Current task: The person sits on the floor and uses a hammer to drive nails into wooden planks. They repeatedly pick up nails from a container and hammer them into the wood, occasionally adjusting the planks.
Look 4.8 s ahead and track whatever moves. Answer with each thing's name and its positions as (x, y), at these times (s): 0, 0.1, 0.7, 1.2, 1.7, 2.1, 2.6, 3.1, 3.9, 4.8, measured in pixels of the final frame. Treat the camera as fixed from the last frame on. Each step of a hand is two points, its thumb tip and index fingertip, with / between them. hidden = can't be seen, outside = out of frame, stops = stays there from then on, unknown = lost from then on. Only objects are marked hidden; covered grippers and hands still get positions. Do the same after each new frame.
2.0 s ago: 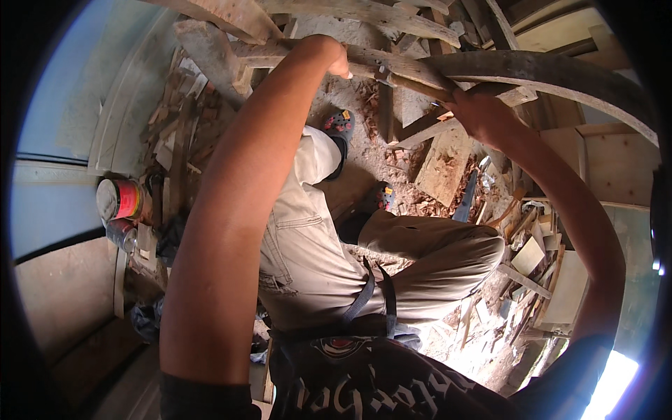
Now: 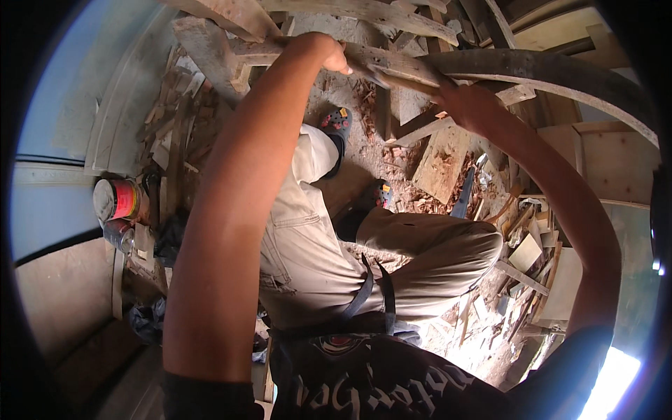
claw hammer with wooden handle: (405, 86) (419, 93) (414, 77) (416, 78) (440, 89) (431, 79) (422, 84) (433, 99) (415, 84) (430, 123)
wooden chair frame with curved slats: (359, 59) (360, 58) (361, 56) (362, 56) (363, 56) (364, 55) (366, 56) (368, 57) (360, 56) (389, 61)
right hand: (441, 102)/(445, 94) (449, 106)/(453, 97) (451, 99)/(451, 89) (452, 102)/(453, 88) (459, 101)/(469, 98) (462, 97)/(460, 83) (467, 114)/(468, 101) (456, 121)/(466, 110) (457, 117)/(463, 106) (453, 156)/(459, 155)

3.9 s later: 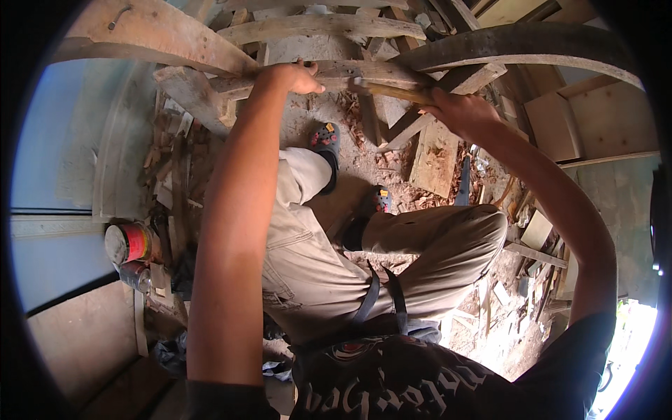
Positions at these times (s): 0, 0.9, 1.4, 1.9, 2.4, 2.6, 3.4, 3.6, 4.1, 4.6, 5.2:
claw hammer with wooden handle: (391, 91) (414, 126) (438, 180) (424, 177) (416, 184) (425, 171) (418, 184) (416, 181) (408, 184) (409, 181) (415, 177)
wooden chair frame with curved slats: (334, 76) (362, 75) (362, 75) (362, 75) (362, 75) (362, 75) (340, 74) (342, 73) (484, 93) (483, 96) (484, 99)
left hand: (322, 89)/(316, 63) (327, 82)/(317, 76) (418, 82)/(404, 85) (412, 86)/(404, 96) (401, 60)/(385, 68) (373, 57)/(353, 48) (330, 91)/(325, 56) (377, 65)/(350, 47) unknown
right hand: (437, 115)/(442, 103) (442, 154)/(448, 151) (432, 196)/(430, 208) (419, 194)/(418, 202) (413, 193)/(414, 205) (416, 177)/(412, 193) (409, 195)/(411, 211) (408, 191)/(409, 211) (400, 195)/(401, 214) (400, 194)/(402, 215) (408, 190)/(407, 206)

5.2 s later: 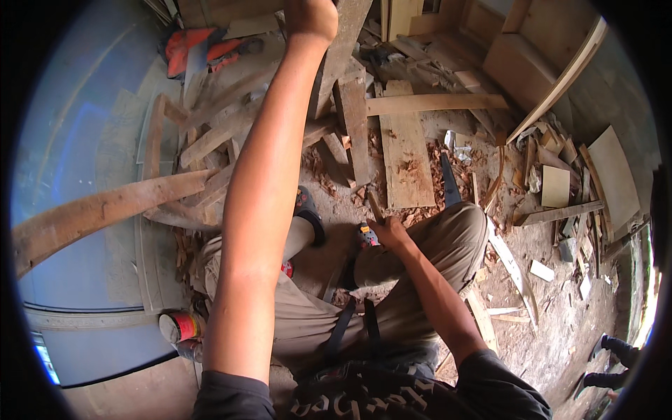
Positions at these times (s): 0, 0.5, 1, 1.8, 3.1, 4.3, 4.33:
claw hammer with wooden handle: (375, 206) (383, 206) (383, 208) (396, 210) hidden hidden hidden
wooden chair frame with curved slats: (307, 136) (252, 166) (250, 161) (316, 131) (310, 131) (315, 118) (315, 119)
right hand: (371, 221)/(380, 235) (375, 218)/(386, 236) (379, 222)/(388, 236) (391, 228)/(396, 231) (343, 160)/(359, 137) (347, 136)/(347, 136) (348, 136)/(348, 136)

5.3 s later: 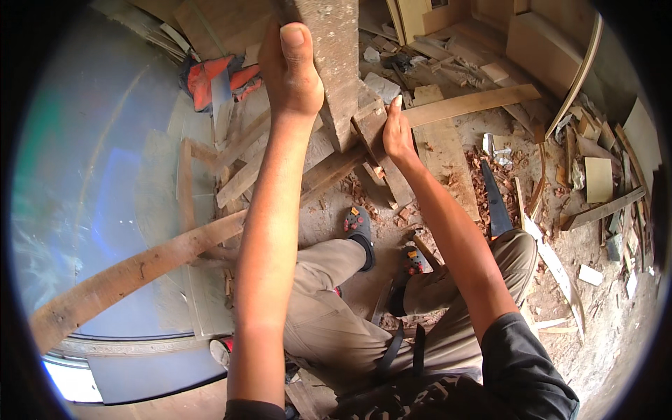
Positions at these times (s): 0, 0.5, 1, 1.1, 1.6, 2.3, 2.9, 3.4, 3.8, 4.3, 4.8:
claw hammer with wooden handle: (424, 250) (424, 250) (424, 250) (424, 250) (424, 250) (421, 247) (420, 245) (441, 234) (427, 239) stops
wooden chair frame with curved slats: (315, 178) (308, 185) (312, 184) (312, 184) (315, 183) (309, 185) (311, 182) (333, 166) (316, 176) (318, 176) (310, 178)
left hand: (280, 32)/(310, 23) (327, 182)/(301, 176) (337, 195)/(304, 175) (334, 195)/(304, 175) (336, 191)/(307, 172) (319, 194)/(305, 173) (320, 191)/(303, 170) (341, 179)/(326, 154) (323, 186)/(308, 165) stops
right hand: (399, 98)/(387, 122) (403, 95)/(391, 116) (410, 99)/(395, 103) (408, 99)/(393, 103) (413, 98)/(399, 103) (430, 260)/(417, 238) (413, 266)/(415, 235) (431, 254)/(438, 227) (424, 256)/(426, 242) (419, 260)/(422, 235) (424, 255)/(417, 231)

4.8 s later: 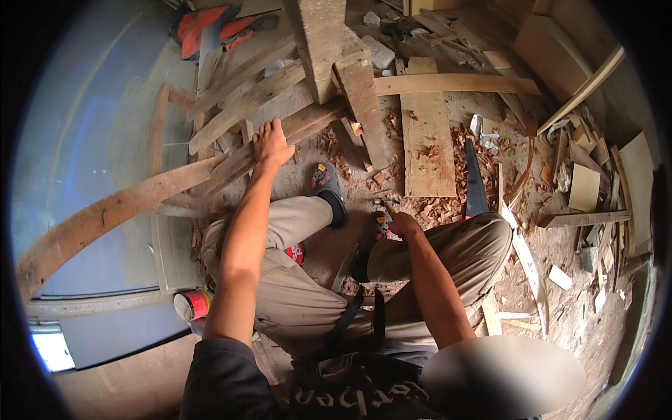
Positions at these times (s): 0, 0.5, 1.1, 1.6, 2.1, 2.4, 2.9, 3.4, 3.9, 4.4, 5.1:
claw hammer with wooden handle: (391, 211) (382, 207) (367, 203) (345, 203) (318, 203) (325, 206) (332, 219) (334, 221) (335, 220) (353, 226) (318, 216)
wooden chair frame with curved slats: (280, 135) (267, 149) (239, 164) stops
left hand: (287, 146)/(276, 123) (291, 151)/(273, 125) (204, 209)/(204, 197) (225, 284)/(234, 286) (269, 259)/(268, 256) (296, 247)/(294, 247) (298, 254)/(295, 252) (299, 251)/(295, 249) (279, 254)/(278, 257) (160, 275)/(161, 270) (249, 221)/(240, 215)
right hand: (390, 224)/(385, 200) (382, 221)/(381, 199) (375, 210)/(384, 220) (360, 192)/(367, 198) (349, 202)/(356, 205) (346, 206)/(353, 209) (372, 241)/(380, 242) (374, 247)/(382, 248) (368, 246)/(376, 246) (351, 230)/(359, 229) (328, 226)/(335, 226)

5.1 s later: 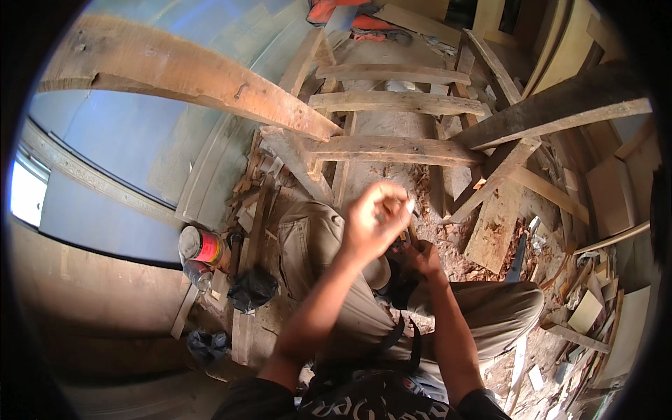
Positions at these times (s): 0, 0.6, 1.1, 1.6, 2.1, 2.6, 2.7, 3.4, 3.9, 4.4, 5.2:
claw hammer with wooden handle: (412, 233) (396, 182) (389, 167) (381, 159) (379, 160) (374, 147) (371, 141) (373, 128) (356, 134) stops
small metal nail: (415, 212) (341, 128) hidden hidden hidden hidden hidden hidden (337, 115) stops
left hand: (410, 206)/(404, 195) (336, 121)/(339, 120) (330, 122)/(334, 121) (329, 123)/(333, 120) (327, 124)/(331, 121) (326, 126)/(327, 122) stops
right hand: (408, 245)/(409, 249) (385, 202)/(385, 211) (369, 187)/(366, 191) (364, 177)/(358, 180) (361, 178)/(356, 184) (365, 165)/(360, 178) (365, 158)/(357, 171) (369, 149)/(370, 158) (351, 144)/(352, 152) stops

